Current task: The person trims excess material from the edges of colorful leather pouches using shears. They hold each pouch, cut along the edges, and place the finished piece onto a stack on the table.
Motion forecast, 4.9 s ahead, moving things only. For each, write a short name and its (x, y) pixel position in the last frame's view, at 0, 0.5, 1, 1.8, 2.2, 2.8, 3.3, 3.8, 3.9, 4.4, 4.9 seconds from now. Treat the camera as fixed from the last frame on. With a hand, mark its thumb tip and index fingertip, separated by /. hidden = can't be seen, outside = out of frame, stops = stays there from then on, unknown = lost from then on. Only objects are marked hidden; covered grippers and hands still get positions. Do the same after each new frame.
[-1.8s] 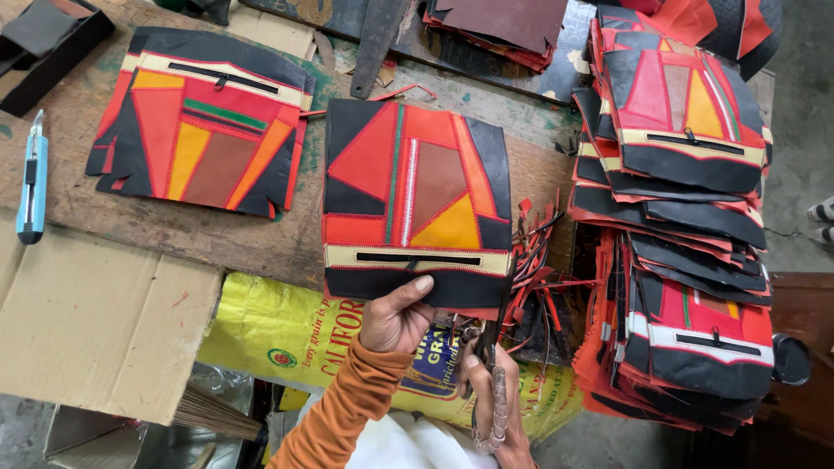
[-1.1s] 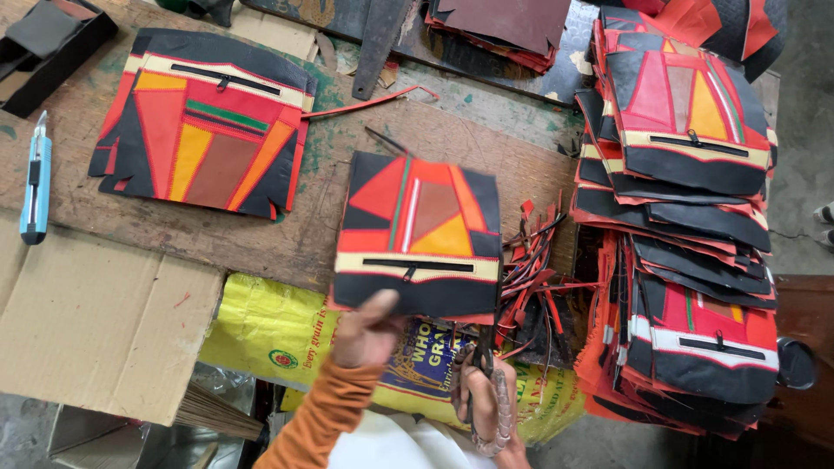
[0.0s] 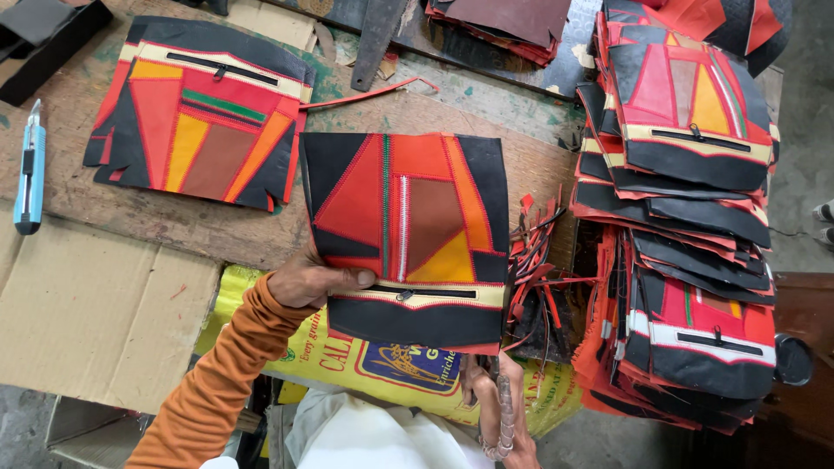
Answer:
colorful patchwork leather pouch panel with zipper: (410, 237) (419, 249) (417, 265) (414, 292) (414, 296) (420, 315) (405, 316) (418, 257) (413, 258) (403, 215) (405, 219)
metal shears with wrapped handle: (495, 365) (498, 366) (509, 381) (511, 388) (509, 391) (509, 388) (559, 297) (551, 286) (542, 291) (488, 348) (486, 342)
left hand: (363, 282)/(376, 249) (365, 278)/(376, 223) (367, 294)/(379, 249) (367, 310)/(383, 266) (371, 314)/(391, 290) (372, 333)/(393, 306) (350, 311)/(388, 266) (462, 431)/(475, 359) (442, 357)/(473, 321) (452, 259)/(461, 234) (452, 264)/(458, 235)
right hand: (476, 368)/(465, 369) (481, 376)/(471, 381) (481, 390)/(476, 375) (480, 362)/(474, 352) (479, 370)/(467, 365) (467, 368)/(468, 360) (554, 313)/(528, 314) (520, 297)/(515, 318) (512, 307)/(508, 320) (466, 381)/(459, 373) (468, 360)/(462, 361)

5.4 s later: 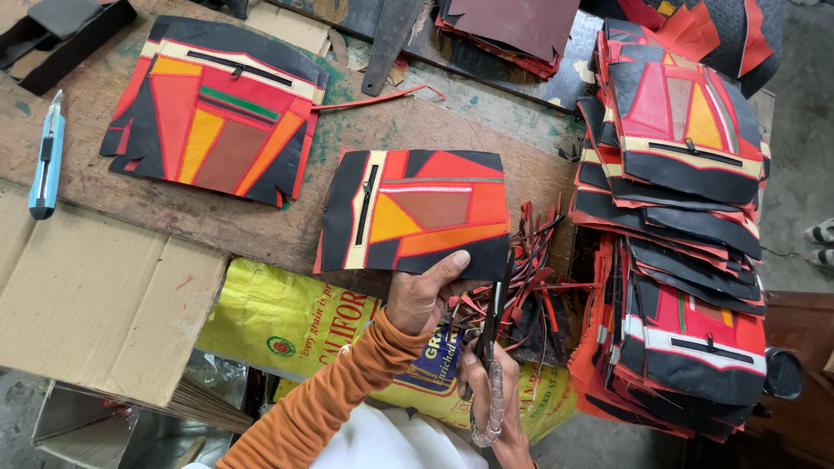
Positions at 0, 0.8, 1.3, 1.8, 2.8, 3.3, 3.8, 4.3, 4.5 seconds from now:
colorful patchwork leather pouch panel with zipper: (416, 214) (418, 218) (419, 226) (422, 232) (423, 243) (437, 227) (427, 241) (429, 249) (436, 245)
metal shears with wrapped handle: (489, 339) (489, 341) (491, 342) (488, 344) (486, 352) (483, 352) (486, 353) (483, 359) (507, 334)
left hand: (461, 257)/(467, 232) (460, 268)/(458, 247) (456, 290)/(465, 297) (457, 290)/(458, 266) (451, 302)/(456, 282) (451, 286)/(470, 277) (449, 297)/(455, 277) (452, 303)/(456, 275) (457, 307)/(463, 275)
right hand: (471, 355)/(465, 363) (473, 366)/(464, 376) (473, 356)/(465, 359) (469, 361)/(462, 371) (471, 349)/(464, 366) (466, 374)/(451, 369) (463, 368)/(456, 366) (465, 357)/(456, 374) (478, 347)/(462, 366)

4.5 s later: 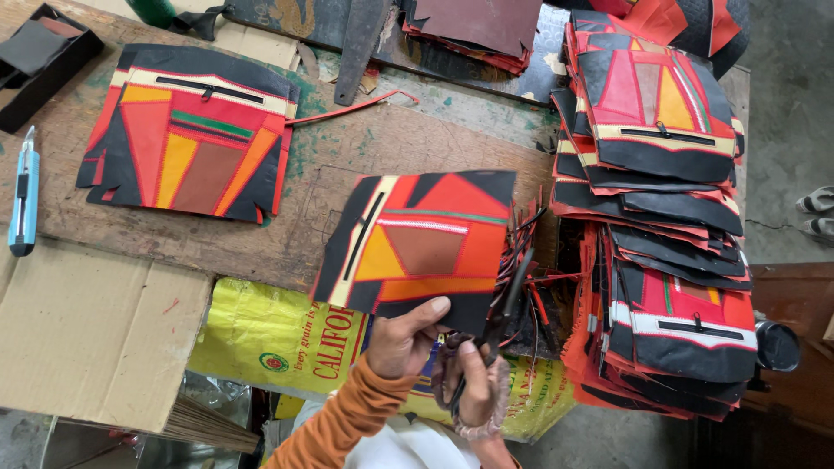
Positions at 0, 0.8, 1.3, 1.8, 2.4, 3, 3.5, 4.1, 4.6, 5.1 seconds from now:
colorful patchwork leather pouch panel with zipper: (417, 245) (393, 241) (370, 186) (380, 204) (381, 206) (383, 206) (371, 218) (372, 244) stops
metal shears with wrapped handle: (496, 328) (489, 290) (479, 338) (457, 339) (458, 334) (460, 334) (469, 335) (446, 345) (446, 337) (448, 348)
left hand: (441, 305)/(446, 273) (345, 277)/(364, 265) (406, 235)/(401, 211) (417, 249)/(410, 225) (420, 250)/(410, 225) (421, 249)/(413, 227) (392, 265)/(381, 237) (385, 296)/(396, 285) (250, 264)/(299, 250) (323, 277)/(336, 258)
right hand: (469, 343)/(455, 364) (454, 315)/(459, 325) (450, 355)/(446, 358) (440, 362)/(437, 362) (438, 357)/(437, 365) (443, 354)/(440, 369) (453, 378)/(447, 387) (432, 356)/(430, 368) stops

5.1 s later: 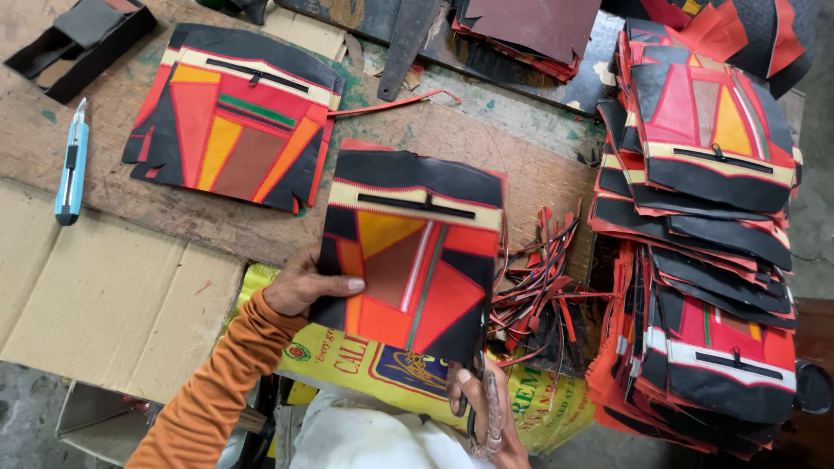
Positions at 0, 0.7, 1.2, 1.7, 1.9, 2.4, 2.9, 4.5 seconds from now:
colorful patchwork leather pouch panel with zipper: (410, 253) (414, 269) (412, 285) (413, 289) (413, 290) (410, 329) (408, 335) (408, 342)
metal shears with wrapped handle: (478, 366) (490, 380) (498, 391) (499, 396) (499, 397) (505, 396) (502, 393) (503, 367)
left hand: (360, 283)/(374, 264) (367, 302)/(379, 280) (364, 294)/(380, 264) (362, 306)/(380, 276) (363, 308)/(380, 277) (369, 301)/(388, 274) (371, 310)/(391, 274) (369, 312)/(387, 278)
right hand: (465, 371)/(458, 378) (471, 380)/(466, 388) (464, 375)/(463, 388) (467, 376)/(466, 390) (474, 378)/(468, 393) (473, 376)/(463, 362) (488, 367)/(482, 355) (485, 375)/(480, 380)

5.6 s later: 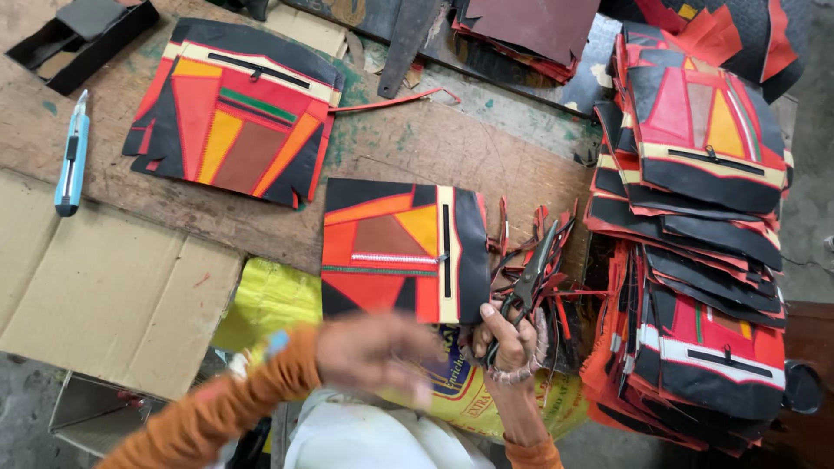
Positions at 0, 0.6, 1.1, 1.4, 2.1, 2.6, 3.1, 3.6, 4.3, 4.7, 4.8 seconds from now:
colorful patchwork leather pouch panel with zipper: (404, 251) (407, 245) (403, 259) (402, 253) (396, 260) (393, 262) (398, 257) (398, 246) (410, 221) (412, 230) (412, 230)
metal shears with wrapped handle: (524, 289) (524, 276) (531, 248) (530, 243) (529, 232) (523, 236) (526, 243) (532, 237) (488, 352) stops
left hand: (422, 377)/(442, 345) (432, 306)/(430, 283) (431, 316)/(422, 288) (429, 313)/(421, 288) (423, 319)/(418, 297) (421, 321)/(415, 298) (425, 316)/(415, 290) (433, 302)/(431, 299) (461, 267)/(455, 259) (468, 275)/(462, 268) (469, 277)/(462, 271)
right hand: (487, 309)/(490, 310) (491, 304)/(488, 306) (503, 273)/(495, 266) (496, 267)/(495, 264) (493, 259)/(495, 252) (498, 261)/(495, 258) (502, 270)/(494, 268) (497, 262)/(494, 267) (468, 379)/(463, 379) (466, 366)/(464, 368) (466, 366)/(465, 369)

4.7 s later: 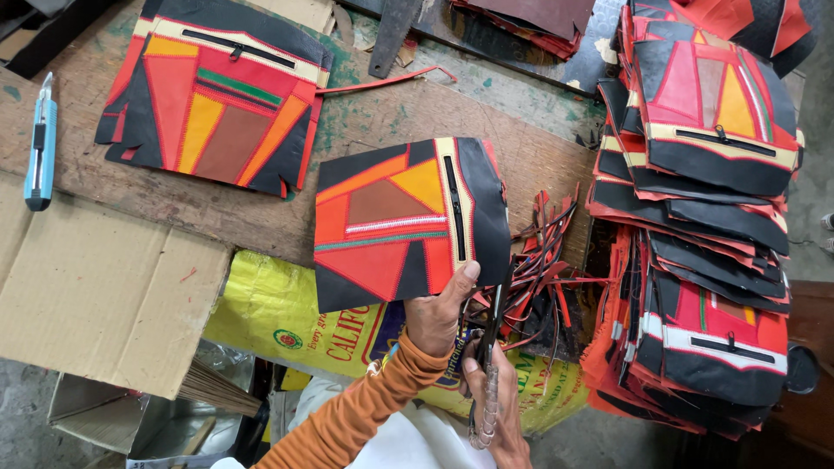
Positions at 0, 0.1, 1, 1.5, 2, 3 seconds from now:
left hand: (472, 267)/(465, 259) (473, 268)/(465, 262) (481, 270)/(475, 266) (479, 271)/(473, 268) (477, 271)/(471, 266) (467, 290)/(461, 296)

